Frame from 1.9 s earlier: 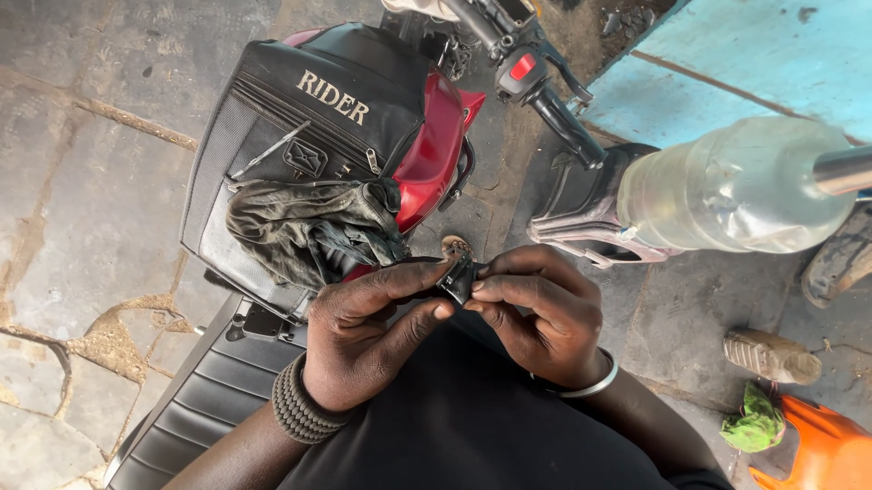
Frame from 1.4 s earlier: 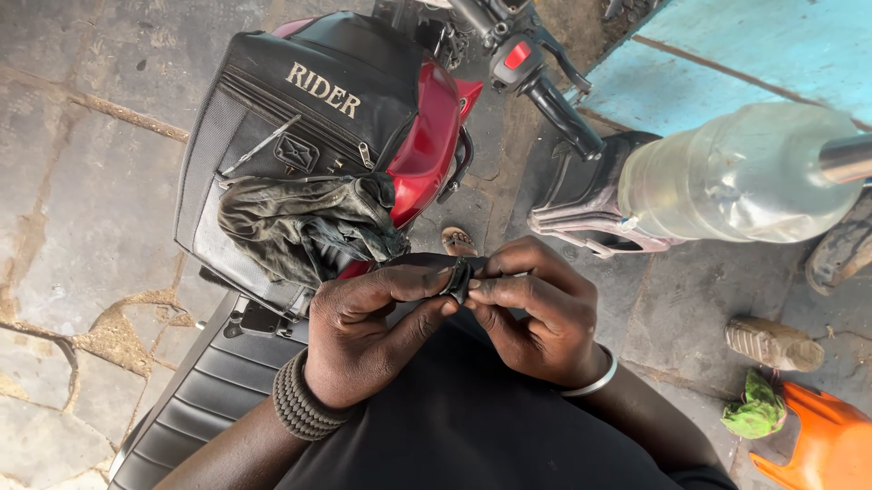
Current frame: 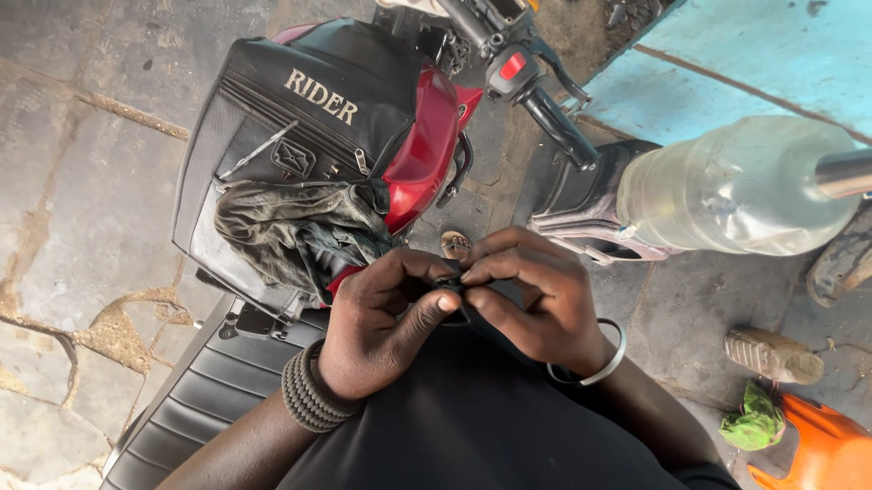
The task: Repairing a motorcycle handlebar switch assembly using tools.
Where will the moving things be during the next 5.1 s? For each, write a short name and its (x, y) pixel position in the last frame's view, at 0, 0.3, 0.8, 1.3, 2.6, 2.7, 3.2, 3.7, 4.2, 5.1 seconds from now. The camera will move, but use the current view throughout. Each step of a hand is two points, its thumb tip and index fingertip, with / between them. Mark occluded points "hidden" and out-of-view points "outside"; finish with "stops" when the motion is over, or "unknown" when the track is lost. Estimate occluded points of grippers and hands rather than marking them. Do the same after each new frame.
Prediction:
black rubber reservoir diaphragm: (451, 284) (438, 273) (435, 264) (496, 121) (517, 7) (516, 2) (525, 11) outside stops
left hand: (452, 302)/(448, 281) (435, 294)/(432, 271) (424, 275)/(415, 242) (465, 114)/(472, 105) (450, 70)/(445, 70) (446, 83)/(442, 84) (444, 87)/(440, 87) (471, 11)/outside outside outside
right hand: (473, 296)/(472, 279) (447, 320)/(457, 277) (454, 277)/(443, 264) (512, 158)/(523, 119) outside/(537, 4) outside/(535, 1) outside/(525, 1) outside outside (522, 8)/(537, 8)

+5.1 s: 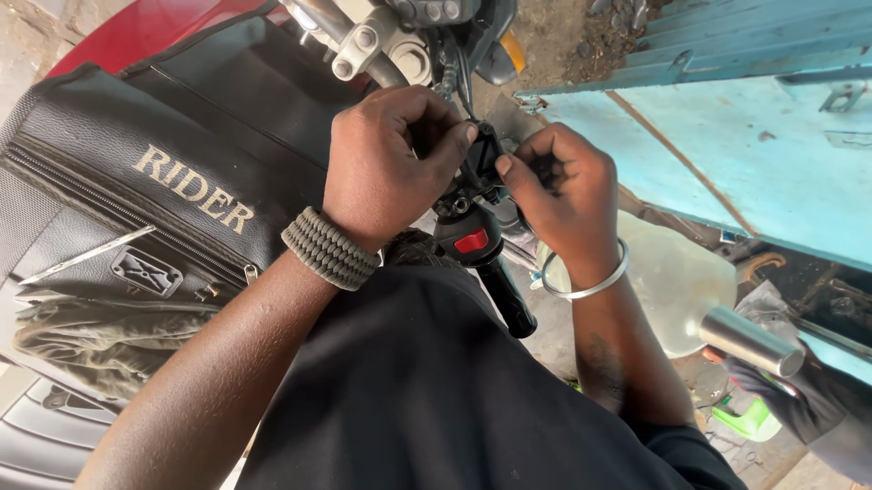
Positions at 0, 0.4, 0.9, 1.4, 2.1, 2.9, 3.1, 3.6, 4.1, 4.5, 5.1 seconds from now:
black rubber reservoir diaphragm: (484, 154) (482, 158) (481, 163) (489, 154) (481, 165) (470, 172) (469, 174) (475, 165) (469, 159) (468, 157) (519, 133)
left hand: (469, 130)/(448, 130) (470, 133)/(452, 132) (484, 141)/(451, 135) (487, 138)/(457, 130) (480, 138)/(454, 133) (463, 166)/(448, 144) (472, 159)/(446, 146) (477, 152)/(446, 140) (478, 149)/(448, 140) (477, 152)/(446, 139) (153, 385)/(153, 360)
right hand: (502, 160)/(520, 169) (500, 164)/(510, 162) (493, 166)/(507, 159) (475, 172)/(508, 149) (504, 163)/(509, 158) (480, 142)/(491, 150) (481, 143)/(489, 147) (478, 192)/(493, 149) (499, 183)/(491, 149) (496, 154)/(495, 151) (598, 255)/(592, 245)

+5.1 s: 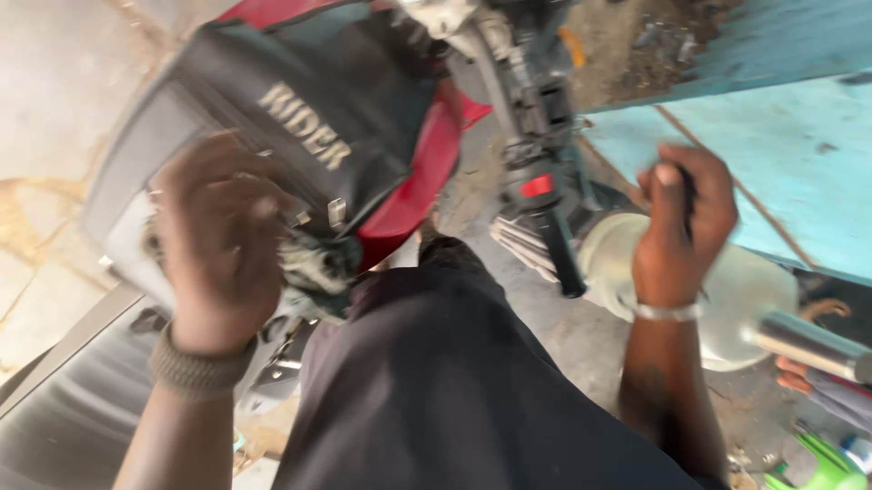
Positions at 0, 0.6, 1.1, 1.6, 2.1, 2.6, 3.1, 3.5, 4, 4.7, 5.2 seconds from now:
dirty olive-green rag: (302, 261) (258, 288) (353, 391) (463, 305) (497, 140) (539, 85) (513, 113) (512, 129) (505, 136) hidden hidden
black rectangular reservoir cap: (269, 158) (269, 158) (269, 158) (269, 158) (269, 158) (269, 158) (269, 158) (269, 158) (269, 158) (269, 158) (252, 168)
left hand: (270, 189)/(273, 171) (187, 257)/(157, 244) (230, 426)/(248, 329) (465, 293)/(499, 283) (509, 140)/(518, 96) (564, 119)/(566, 78) (542, 112)/(550, 79) (583, 136)/(567, 66) (532, 135)/(524, 98) (570, 95)/(512, 23) (412, 101)/(399, 58)
right hand: (657, 172)/(651, 166) (336, 265)/(354, 241) (510, 364)/(522, 349) (561, 292)/(551, 271) (616, 228)/(617, 199) (628, 230)/(630, 212) (615, 242)/(618, 225) (626, 243)/(626, 226) (621, 238)/(619, 222) (312, 214)/(293, 207) (270, 155)/(235, 157)

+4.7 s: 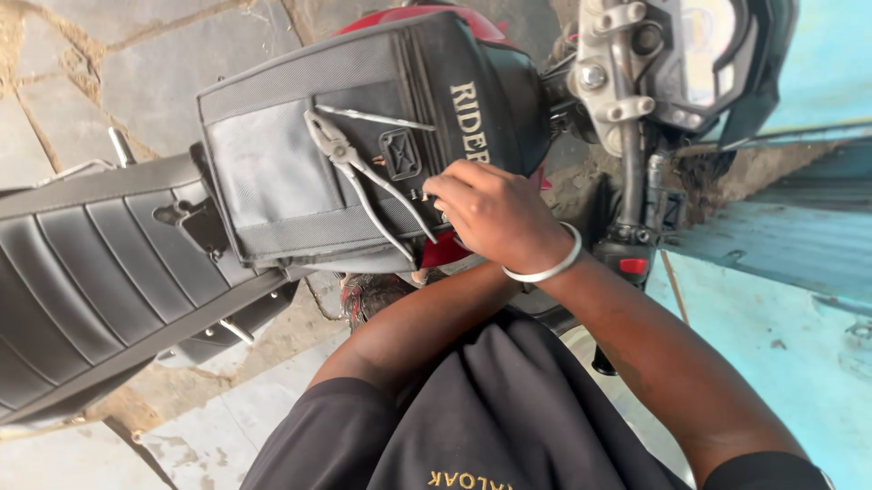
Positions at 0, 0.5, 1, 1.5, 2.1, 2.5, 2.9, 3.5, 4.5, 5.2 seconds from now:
dirty olive-green rag: hidden hidden hidden (568, 200) (645, 195) (658, 185) (664, 177) (650, 176) (651, 165) (633, 190)
black rectangular reservoir cap: (401, 152) (405, 134) (403, 149) (582, 267) (728, 230) (746, 214) (749, 202) (753, 191) (756, 183) (755, 190)
left hand: (714, 244)/(707, 167) (573, 164)/(580, 123) (587, 203)/(612, 189) (613, 217)/(623, 166) (692, 152)/(717, 179) (708, 144)/(735, 171) (716, 142)/(738, 164) (697, 137)/(721, 164) (694, 138)/(722, 161) (673, 180)/(695, 197)
right hand: (440, 205)/(429, 190) (430, 133)/(402, 116) (427, 148)/(404, 124) (589, 288)/(610, 275) (747, 244)/(762, 238) (749, 221)/(780, 211) (737, 204)/(787, 197) (732, 189)/(788, 173) (807, 170)/(810, 166) (750, 190)/(793, 169)

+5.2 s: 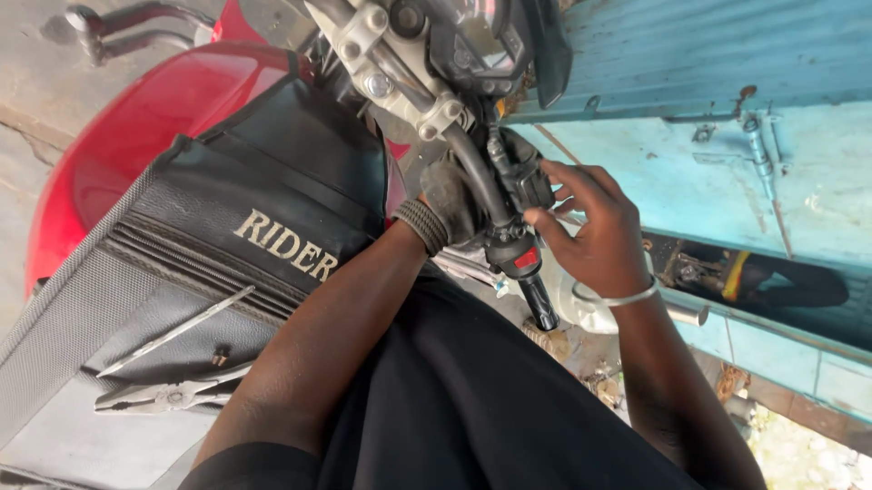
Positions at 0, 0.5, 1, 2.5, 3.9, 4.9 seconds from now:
dirty olive-green rag: (452, 193) (456, 194) (462, 186) (462, 193) (485, 187) (461, 201)
black rectangular reservoir cap: (533, 185) (536, 182) (541, 180) (534, 185) (583, 251) (540, 191)
left hand: (474, 162)/(501, 165) (467, 151)/(509, 154) (486, 141)/(524, 146) (483, 158)/(508, 157) (480, 165)/(506, 171) (469, 179)/(480, 189)
right hand: (528, 203)/(545, 162) (527, 215)/(543, 157) (530, 208)/(557, 168) (540, 115)/(512, 129) (618, 256)/(604, 243) (530, 211)/(552, 173)

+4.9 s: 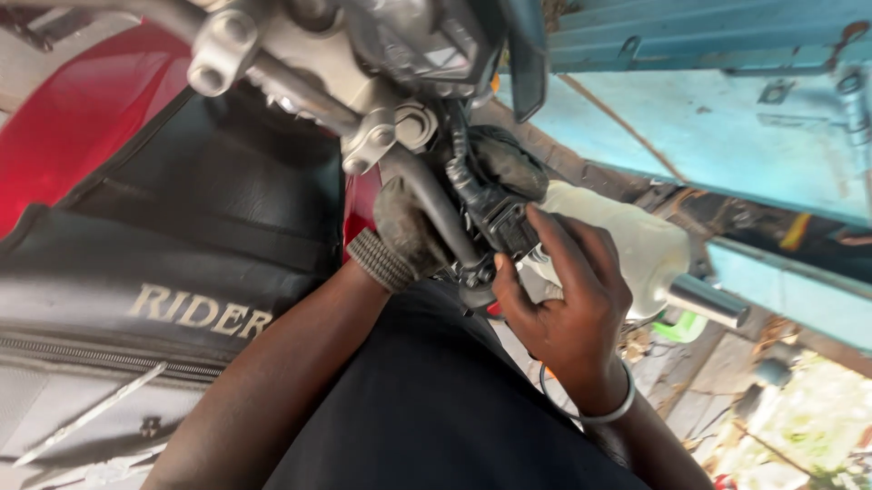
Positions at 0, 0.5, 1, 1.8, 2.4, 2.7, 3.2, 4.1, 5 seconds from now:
dirty olive-green rag: (429, 207) (416, 204) (399, 202) (413, 201) (417, 209) (399, 206) (413, 191) (432, 187) (424, 187)
black rectangular reservoir cap: (515, 229) (492, 226) (477, 214) (475, 194) (462, 207) (488, 204) (488, 204) (505, 207) (551, 217)
left hand: (438, 178)/(454, 188) (424, 139)/(467, 152) (411, 135)/(457, 154) (418, 136)/(458, 138) (431, 146)/(458, 145) (409, 134)/(455, 146) (422, 126)/(458, 138) (430, 132)/(461, 141) (423, 123)/(459, 143)
right hand: (502, 255)/(530, 209) (488, 253)/(515, 200) (490, 245)/(512, 189) (479, 121)/(495, 159) (464, 132)/(484, 179) (503, 97)/(463, 146) (512, 200)/(511, 165) (473, 242)/(511, 197) (546, 253)/(535, 204)

